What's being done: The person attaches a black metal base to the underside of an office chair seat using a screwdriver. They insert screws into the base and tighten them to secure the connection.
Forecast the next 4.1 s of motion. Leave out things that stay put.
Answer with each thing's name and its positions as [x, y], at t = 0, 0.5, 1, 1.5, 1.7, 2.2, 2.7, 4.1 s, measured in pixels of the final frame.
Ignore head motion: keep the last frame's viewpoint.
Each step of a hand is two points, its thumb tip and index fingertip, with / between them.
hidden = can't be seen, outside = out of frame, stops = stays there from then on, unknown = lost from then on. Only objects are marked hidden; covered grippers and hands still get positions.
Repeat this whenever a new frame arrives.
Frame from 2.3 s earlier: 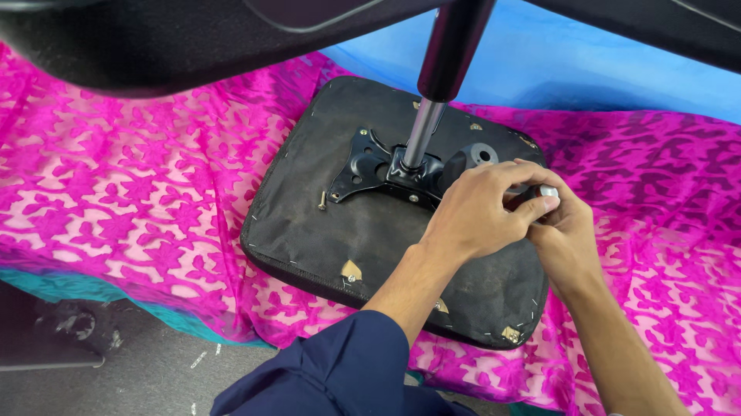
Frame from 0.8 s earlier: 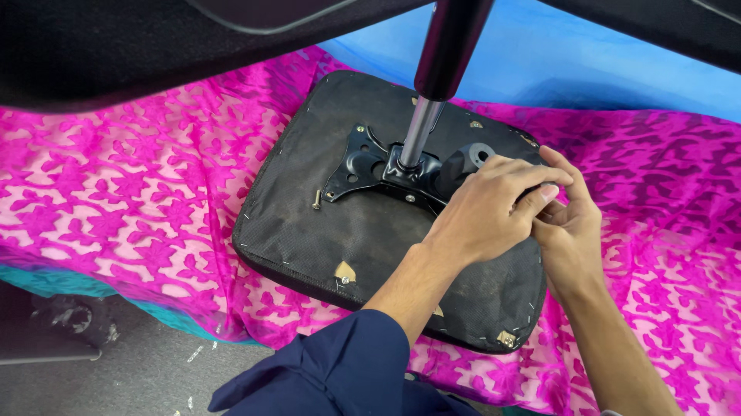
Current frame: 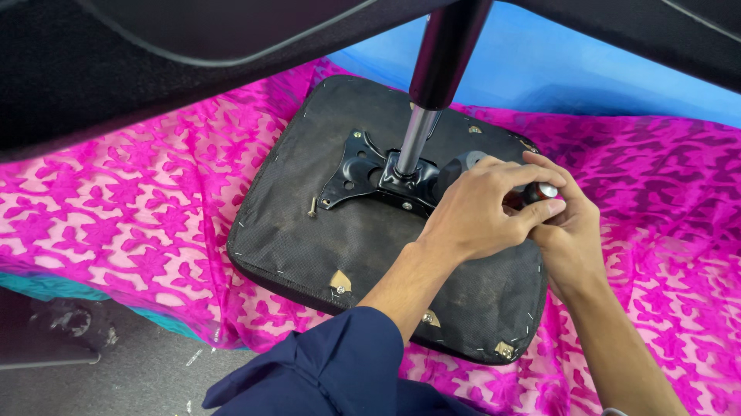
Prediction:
black and red screwdriver: [523, 198] [524, 190] [521, 193] [501, 196] [499, 199] [497, 200] [486, 197] [507, 198]
left hand: [559, 208]/[553, 185] [552, 198]/[553, 172] [550, 200]/[552, 180] [544, 204]/[538, 182] [542, 207]/[536, 183] [535, 204]/[537, 181] [519, 191]/[526, 176] [551, 202]/[543, 180]
right hand: [526, 224]/[526, 156] [510, 211]/[519, 167] [514, 213]/[526, 170] [498, 218]/[497, 195] [494, 220]/[494, 197] [490, 217]/[491, 198] [489, 218]/[487, 195] [488, 221]/[494, 202]

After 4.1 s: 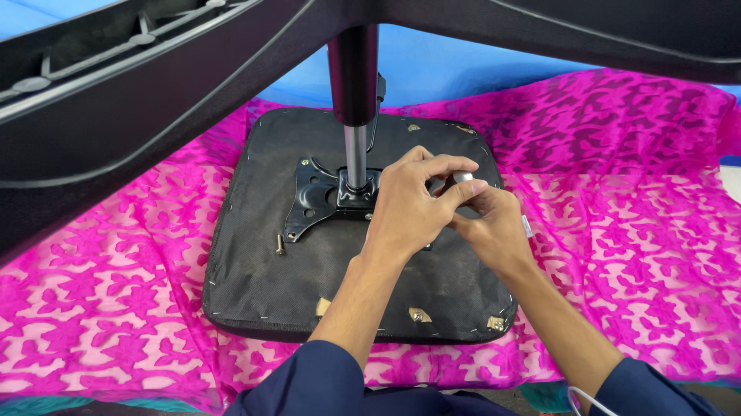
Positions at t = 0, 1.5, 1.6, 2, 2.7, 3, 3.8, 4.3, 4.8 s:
black and red screwdriver: [448, 188] [393, 281] [390, 287] [387, 291] stops
brass screw: [279, 245] [281, 239] [279, 237] [283, 225] [282, 219] [280, 216] [285, 233] hidden hidden
left hand: [483, 185]/[472, 164] [282, 247]/[275, 245] [275, 244]/[271, 244] [272, 230]/[281, 235] [271, 226]/[281, 226] [268, 219]/[278, 221] [279, 227]/[277, 227] [289, 228]/[285, 226] [293, 231]/[282, 228]
right hand: [439, 213]/[439, 193] [386, 269]/[386, 265] [383, 276]/[383, 271] [382, 279]/[381, 276] stops

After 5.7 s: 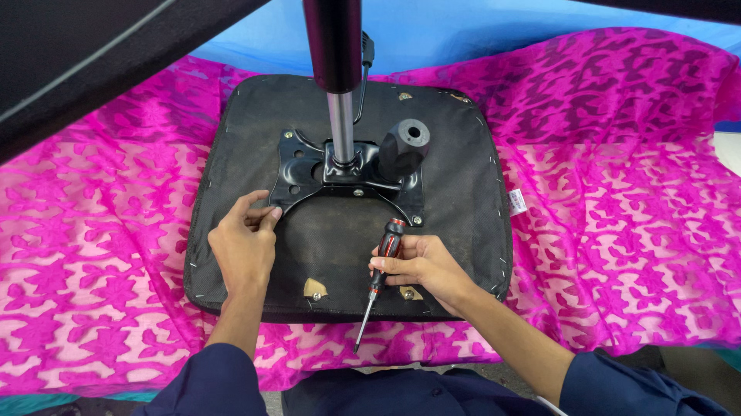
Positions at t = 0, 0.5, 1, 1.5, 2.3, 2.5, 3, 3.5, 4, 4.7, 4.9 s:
black and red screwdriver: [380, 275] [379, 274] [378, 271] [382, 265] [408, 192] [359, 178] [247, 175] [241, 176] [241, 177] [237, 175] [234, 173]
left hand: [277, 211]/[265, 192] [276, 209]/[266, 184] [277, 208]/[262, 185] [309, 189]/[305, 178] [428, 200]/[413, 176] [386, 183]/[377, 153] [242, 151]/[216, 119] [236, 154]/[209, 120] [234, 155]/[206, 121] [229, 154]/[201, 120] [225, 147]/[196, 113]
right hand: [376, 261]/[374, 256] [376, 260]/[373, 255] [376, 258]/[373, 254] [382, 243]/[377, 245] [398, 217]/[385, 196] [389, 221]/[389, 192] [397, 247]/[393, 239] stops

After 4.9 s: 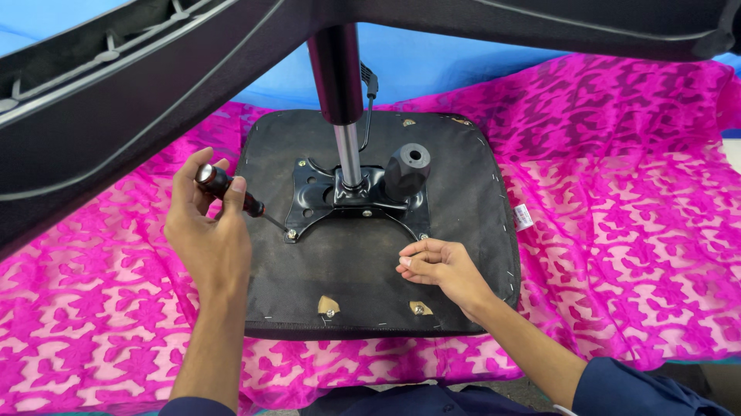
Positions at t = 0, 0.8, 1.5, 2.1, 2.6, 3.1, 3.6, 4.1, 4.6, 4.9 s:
black and red screwdriver: [249, 203] [253, 208] [262, 198] [260, 196] [265, 200] [277, 200] [272, 197] [262, 189] [254, 188] [263, 197]
left hand: [240, 181]/[213, 152] [245, 186]/[220, 158] [248, 179]/[240, 144] [239, 172]/[246, 146] [254, 166]/[253, 152] [274, 168]/[267, 156] [258, 163]/[262, 151] [246, 160]/[248, 136] [271, 167]/[267, 153] [250, 173]/[255, 155]

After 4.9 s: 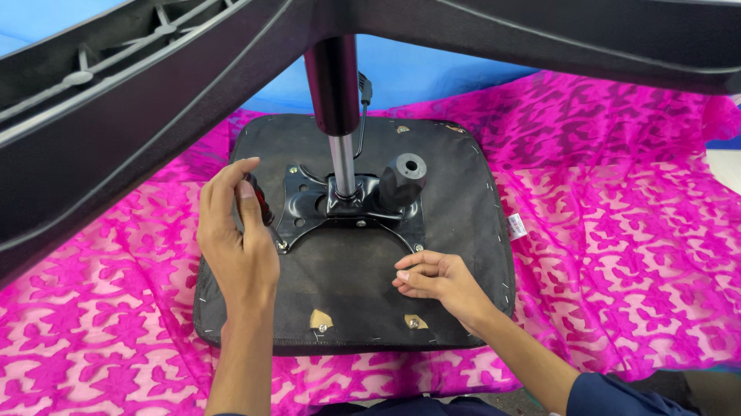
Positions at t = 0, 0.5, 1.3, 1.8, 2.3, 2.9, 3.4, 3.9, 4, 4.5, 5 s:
left hand: [250, 181]/[256, 162] [252, 183]/[251, 152] [247, 172]/[250, 146] [273, 170]/[261, 158] [282, 180]/[285, 164] [253, 166]/[269, 146] [284, 168]/[279, 156] [273, 174]/[267, 167] [271, 172]/[265, 165] [246, 172]/[256, 168] [254, 168]/[260, 153]

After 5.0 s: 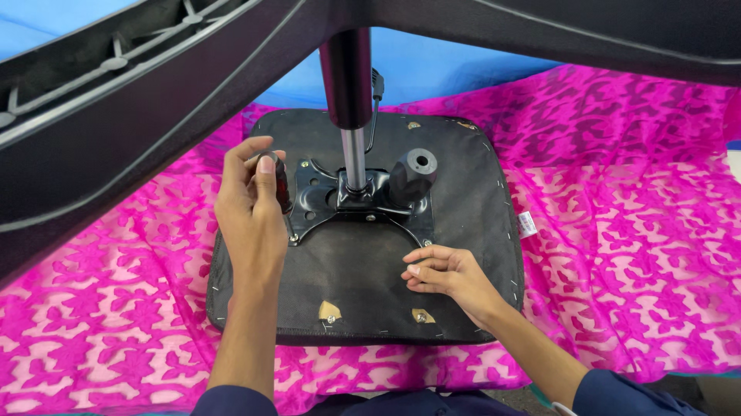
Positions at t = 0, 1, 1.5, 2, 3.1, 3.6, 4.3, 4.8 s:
black and red screwdriver: [282, 192] [270, 205] [266, 195] [264, 188] [278, 190] [273, 195] [266, 202] [269, 202]
left hand: [264, 162]/[270, 147] [267, 155]/[265, 173] [235, 150]/[272, 175] [281, 151]/[268, 169] [280, 154]/[274, 168] [265, 151]/[284, 200] [234, 151]/[251, 170] [268, 154]/[288, 209]

